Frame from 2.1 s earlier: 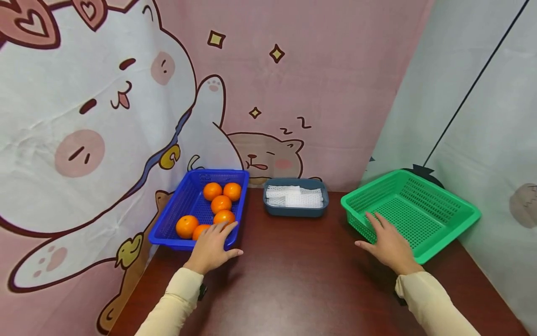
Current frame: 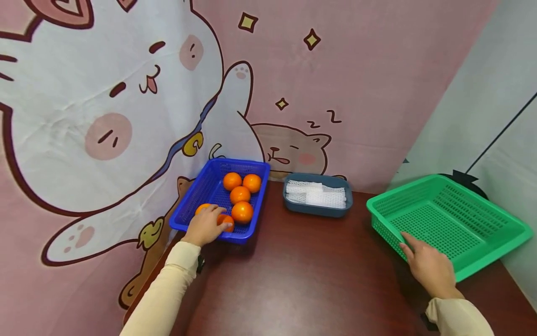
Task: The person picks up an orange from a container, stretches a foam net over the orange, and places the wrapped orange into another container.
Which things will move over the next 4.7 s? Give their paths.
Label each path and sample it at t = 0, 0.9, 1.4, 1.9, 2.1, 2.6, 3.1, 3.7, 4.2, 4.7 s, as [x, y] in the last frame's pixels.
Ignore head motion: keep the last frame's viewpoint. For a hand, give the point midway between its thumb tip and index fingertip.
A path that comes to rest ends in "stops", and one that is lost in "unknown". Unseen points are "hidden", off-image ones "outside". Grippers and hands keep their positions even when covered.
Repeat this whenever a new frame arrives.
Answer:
orange: [225, 224] [226, 223] [226, 221] [229, 215] [234, 210] [253, 205] [276, 213] [293, 221] [298, 226] [303, 224]
left hand: [234, 218] [236, 219] [237, 221] [240, 213] [245, 208] [265, 203] [289, 211] [306, 220] [309, 227] [313, 225]

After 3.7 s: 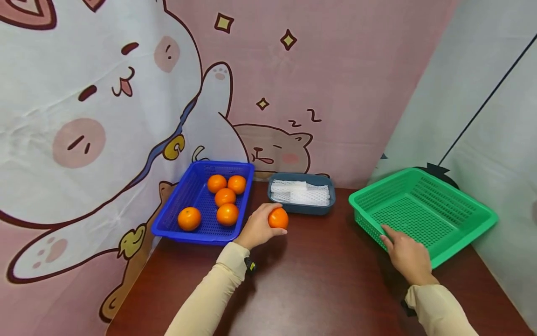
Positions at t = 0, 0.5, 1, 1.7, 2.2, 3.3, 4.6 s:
orange: [278, 219] [283, 225] stops
left hand: [291, 218] [295, 225] [298, 222] [298, 221] [297, 219] [275, 208] [246, 229]

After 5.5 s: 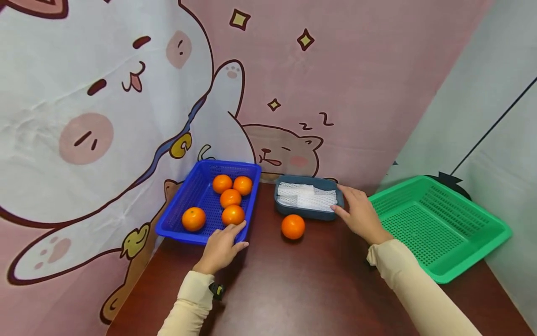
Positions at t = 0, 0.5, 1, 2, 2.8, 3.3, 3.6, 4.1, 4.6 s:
white foam net sleeve: hidden [314, 195] [316, 196] [313, 195] [309, 231] [308, 239] [309, 241] stops
left hand: [253, 233] [253, 233] [253, 233] [253, 233] [269, 229] [305, 235] [311, 240] [310, 236] [313, 243]
right hand: [342, 197] [323, 195] [319, 198] [325, 195] [326, 233] [323, 241] [323, 242] [321, 245] [314, 227]

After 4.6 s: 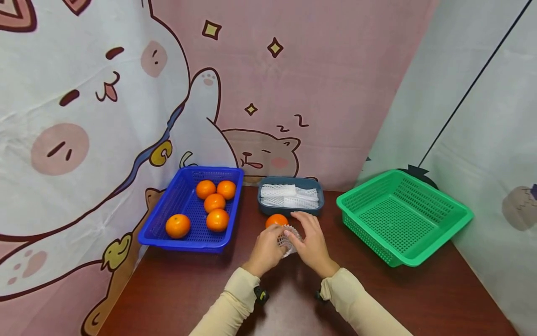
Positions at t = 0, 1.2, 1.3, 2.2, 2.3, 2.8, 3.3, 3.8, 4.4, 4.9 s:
orange: [276, 222] [276, 222] [276, 222] [277, 224] [277, 224] [278, 224] [279, 220] [284, 215] [296, 235] [293, 237]
white foam net sleeve: [288, 240] [295, 243] [296, 243] [302, 240] [302, 241] [303, 242] [301, 242] [299, 243] [304, 241] [301, 238]
left hand: [295, 239] [301, 240] [302, 240] [287, 220] [286, 220] [286, 222] [286, 217] [285, 211] [300, 233] [297, 235]
right hand: [294, 224] [304, 236] [303, 237] [306, 240] [306, 241] [306, 242] [305, 242] [303, 242] [304, 237] [307, 231]

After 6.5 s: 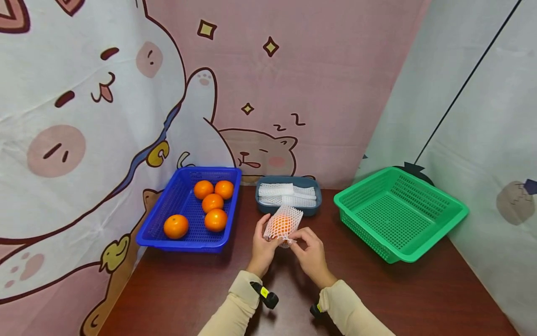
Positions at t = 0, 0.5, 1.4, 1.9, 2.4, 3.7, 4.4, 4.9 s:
orange: [283, 226] [283, 230] [297, 243] [295, 242] [296, 245] [305, 242] [310, 238] [340, 201]
white foam net sleeve: [284, 225] [283, 231] [294, 244] [293, 243] [294, 245] [302, 241] [307, 238] [336, 200]
left hand: [284, 227] [283, 228] [289, 237] [296, 241] [298, 242] [243, 222] [237, 233] [235, 233]
right hand: [295, 240] [300, 237] [300, 240] [299, 240] [298, 243] [308, 240] [313, 237] [345, 200]

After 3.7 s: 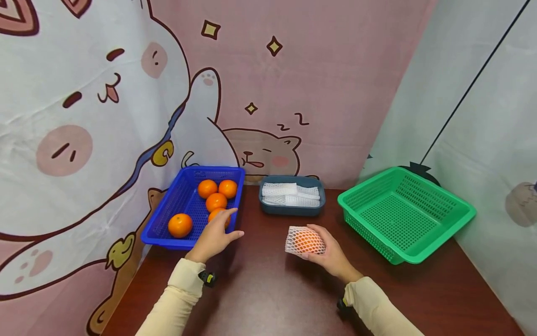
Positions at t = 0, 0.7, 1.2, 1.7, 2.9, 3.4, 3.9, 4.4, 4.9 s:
orange: [308, 242] [313, 239] [343, 201] [361, 189] [363, 209] [364, 210] stops
white foam net sleeve: [305, 241] [310, 238] [340, 200] [358, 187] [361, 208] [362, 209] [367, 213] stops
left hand: [246, 221] [240, 232] stops
right hand: [311, 240] [317, 237] [349, 200] [369, 186] [372, 209] [373, 209] [379, 200] [369, 217] [367, 223]

